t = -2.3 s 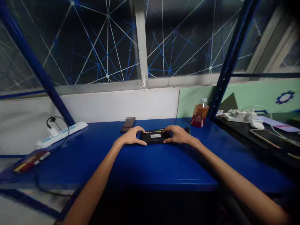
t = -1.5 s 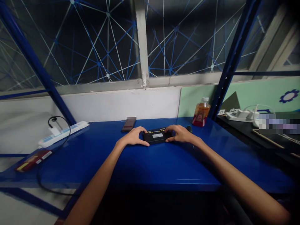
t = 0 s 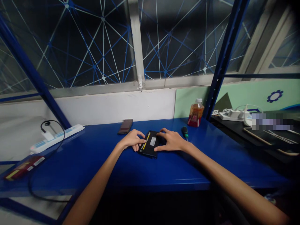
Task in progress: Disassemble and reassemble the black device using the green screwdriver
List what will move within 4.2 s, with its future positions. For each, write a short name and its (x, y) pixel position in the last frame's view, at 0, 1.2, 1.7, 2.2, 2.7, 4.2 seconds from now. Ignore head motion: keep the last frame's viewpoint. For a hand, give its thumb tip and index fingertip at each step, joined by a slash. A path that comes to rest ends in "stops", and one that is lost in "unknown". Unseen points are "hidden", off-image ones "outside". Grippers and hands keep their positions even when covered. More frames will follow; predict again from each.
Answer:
left hand: (147, 142)/(146, 139) (146, 147)/(147, 135) (145, 147)/(146, 133) (146, 145)/(147, 132) (148, 155)/(152, 131) (145, 159)/(153, 134)
right hand: (156, 152)/(156, 135) (161, 160)/(153, 135) (160, 161)/(153, 136) stops

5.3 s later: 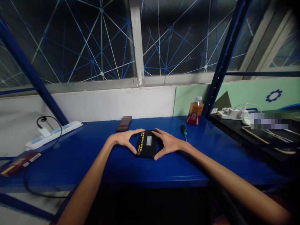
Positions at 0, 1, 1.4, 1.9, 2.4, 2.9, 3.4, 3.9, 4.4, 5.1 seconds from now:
black device with white label: (148, 143) (150, 145) (150, 145) (153, 145) (154, 144) (154, 144) (154, 143) (152, 141) (152, 140) (151, 136)
left hand: (135, 153)/(144, 129) (139, 155)/(148, 130) (139, 155)/(148, 130) (144, 153)/(147, 130) (145, 153)/(147, 131) (147, 145)/(146, 128) (150, 139)/(142, 145) (148, 135)/(143, 140) (148, 136)/(141, 139) (147, 133)/(144, 134)
right hand: (158, 159)/(152, 131) (160, 161)/(151, 133) (161, 161)/(151, 132) (151, 139)/(157, 138) (148, 146)/(154, 139) (153, 140)/(158, 140) (154, 138)/(157, 140) (153, 135)/(155, 138) (152, 136)/(155, 137) (152, 133)/(153, 131)

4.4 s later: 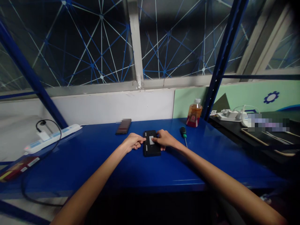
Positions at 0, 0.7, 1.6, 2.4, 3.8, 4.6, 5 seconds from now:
black device with white label: (152, 143) (151, 139) (150, 137) (149, 131) stops
left hand: (148, 139)/(141, 142) (146, 136)/(143, 137) (145, 135)/(143, 132) (147, 133)/(143, 128) (148, 132)/(145, 124) (144, 130)/(145, 128) (144, 130)/(145, 128)
right hand: (152, 139)/(155, 139) (151, 136)/(153, 133) (152, 131)/(156, 135) (153, 125)/(156, 129) (154, 130)/(159, 130) stops

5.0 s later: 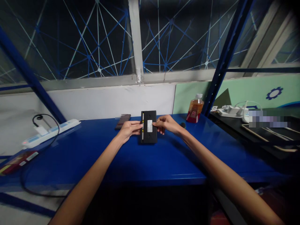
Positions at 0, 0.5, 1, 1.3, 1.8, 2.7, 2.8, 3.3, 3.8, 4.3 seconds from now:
black device with white label: (149, 127) (149, 128) (149, 129) (149, 128) (149, 128) (147, 128) (147, 129) (149, 130) (144, 124) (141, 130)
left hand: (143, 126)/(144, 123) (144, 127)/(143, 123) (144, 128)/(143, 123) (143, 128)/(143, 122) (143, 127)/(143, 121) (142, 127)/(143, 121) (142, 127)/(143, 122) (144, 127)/(146, 122) (149, 129)/(143, 117) (142, 137)/(141, 124)
right hand: (152, 125)/(158, 127) (153, 127)/(160, 128) (154, 128)/(160, 129) (154, 127)/(159, 128) (154, 126)/(160, 127) (150, 127)/(158, 130) (150, 125)/(158, 130) (151, 118)/(155, 128) (149, 117)/(148, 128) (156, 139)/(153, 139)

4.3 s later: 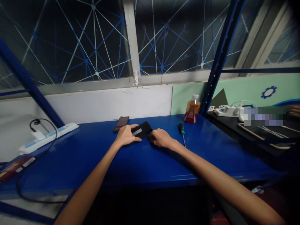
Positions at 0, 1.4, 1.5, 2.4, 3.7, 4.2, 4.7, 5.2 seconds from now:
black device with white label: (140, 132) (140, 139) (142, 138) (141, 141) (139, 141) (140, 141) (140, 142) (140, 135)
green and black screwdriver: (182, 132) (178, 122) (176, 120) (172, 117) (168, 119) (169, 118) (171, 117) (174, 116)
left hand: (140, 140)/(139, 126) (152, 147)/(152, 132) (152, 145)/(152, 130) (154, 148)/(154, 135) (153, 134)/(154, 136) (155, 140)/(156, 133) (153, 148)/(155, 129) (151, 139)/(150, 122)
right hand: (154, 141)/(152, 141) (171, 117)/(175, 117) (171, 114)/(174, 115) (172, 113)/(175, 110) (168, 114)/(171, 112) (170, 113)/(173, 108) stops

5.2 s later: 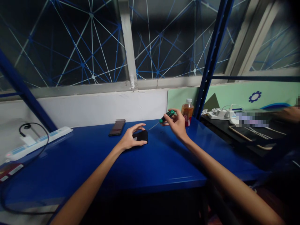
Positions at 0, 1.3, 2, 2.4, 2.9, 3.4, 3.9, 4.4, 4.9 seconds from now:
left hand: (146, 142)/(146, 126) (147, 143)/(147, 127) (147, 142)/(146, 126) (147, 142)/(146, 126) (147, 143)/(147, 127) (147, 143)/(147, 127) (147, 144)/(146, 130) (147, 143)/(139, 138) (146, 143)/(137, 138)
right hand: (166, 115)/(169, 110) (166, 116)/(166, 116) stops

